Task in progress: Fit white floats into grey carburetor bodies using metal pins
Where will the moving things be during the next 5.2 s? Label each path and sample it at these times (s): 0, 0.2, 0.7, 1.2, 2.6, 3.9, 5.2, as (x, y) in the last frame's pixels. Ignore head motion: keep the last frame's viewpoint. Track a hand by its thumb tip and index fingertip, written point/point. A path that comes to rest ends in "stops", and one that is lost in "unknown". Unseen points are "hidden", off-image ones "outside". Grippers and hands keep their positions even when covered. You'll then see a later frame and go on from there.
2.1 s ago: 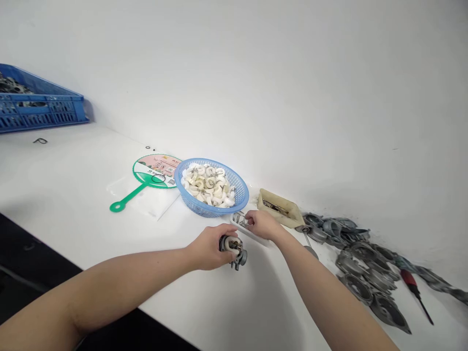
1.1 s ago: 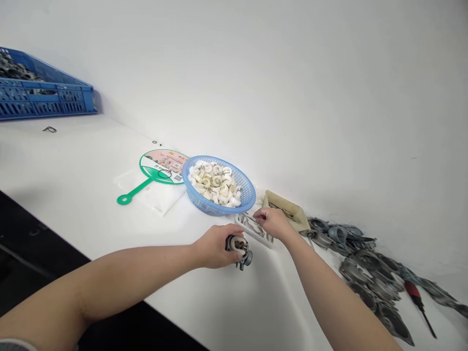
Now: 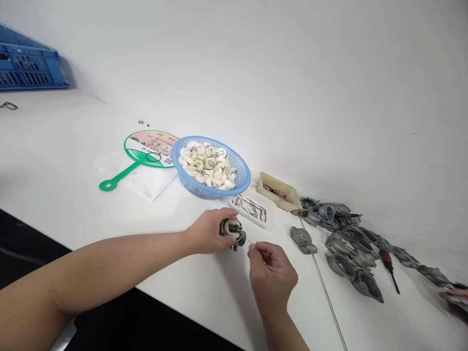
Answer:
right hand: (253, 245)/(254, 246) (250, 244)/(251, 245) (248, 241)/(243, 244) (246, 242)/(241, 245) (238, 242)/(238, 238) (237, 242)/(244, 226) (239, 250)/(244, 233)

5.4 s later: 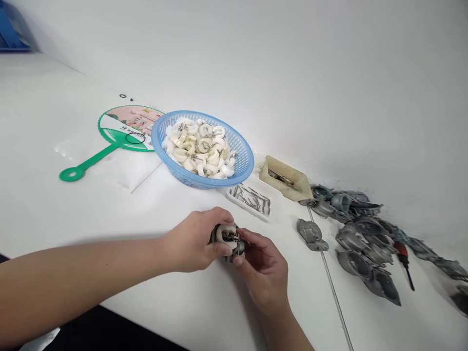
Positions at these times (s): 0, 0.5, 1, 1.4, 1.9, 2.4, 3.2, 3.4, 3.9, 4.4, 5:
grey carburetor body with white float: (229, 240) (231, 243) (230, 244) (229, 244) (230, 245) (228, 247) (226, 254) (226, 266) (223, 268) (273, 293) outside
left hand: (227, 247)/(232, 224) (226, 246)/(236, 224) (226, 248)/(234, 230) (225, 248)/(233, 230) (225, 251)/(234, 231) (224, 252)/(234, 230) (226, 259)/(236, 220) (225, 223)/(227, 209) (216, 202)/(217, 210) (218, 213)/(217, 217) (212, 220)/(211, 218)
right hand: (237, 256)/(245, 233) (236, 258)/(244, 236) (235, 258)/(244, 237) (234, 255)/(242, 235) (234, 250)/(244, 231) (235, 249)/(243, 226) (224, 266)/(242, 219) (217, 269)/(235, 219) (216, 263)/(234, 216) (254, 285)/(281, 242) outside

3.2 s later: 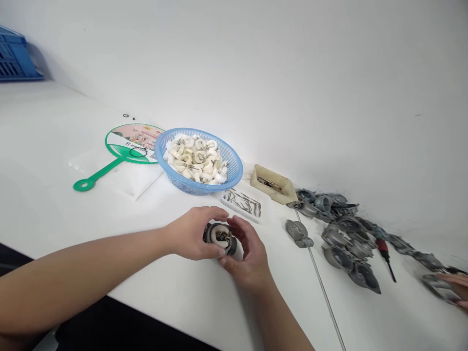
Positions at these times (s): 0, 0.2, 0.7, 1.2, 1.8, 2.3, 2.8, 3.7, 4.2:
grey carburetor body with white float: (220, 239) (220, 246) (218, 251) (257, 268) outside outside outside hidden hidden
left hand: (221, 249)/(228, 217) (219, 219)/(220, 209) (212, 203)/(213, 211) (213, 212)/(213, 217) (208, 220)/(207, 219) (207, 220)/(205, 218) (208, 221)/(205, 218) (222, 220)/(222, 225) (216, 226)/(222, 227)
right hand: (220, 256)/(233, 217) (214, 259)/(228, 217) (213, 256)/(227, 215) (245, 272)/(267, 235) (423, 332)/outside (430, 337)/outside (222, 260)/(226, 240) (203, 244)/(200, 240) (209, 238)/(210, 217)

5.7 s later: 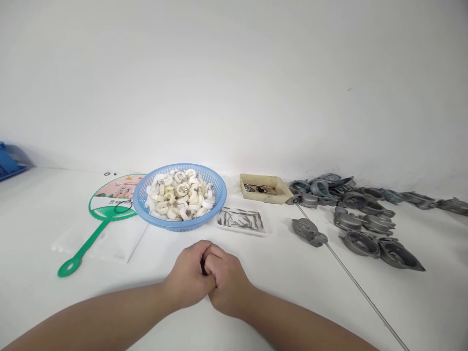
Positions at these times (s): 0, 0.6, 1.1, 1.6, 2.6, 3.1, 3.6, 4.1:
right hand: (212, 285)/(214, 278) (209, 284)/(206, 281) (207, 283)/(198, 275) (207, 290)/(204, 284) (193, 296)/(200, 297) unknown

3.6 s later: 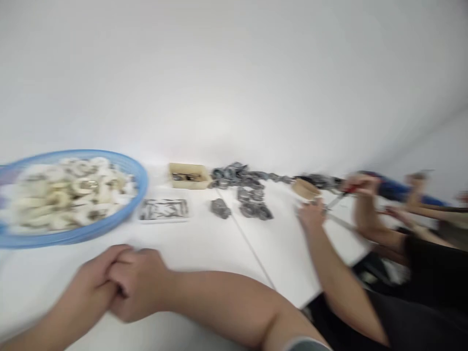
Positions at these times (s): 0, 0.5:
right hand: (107, 301)/(107, 286) (115, 285)/(109, 284)

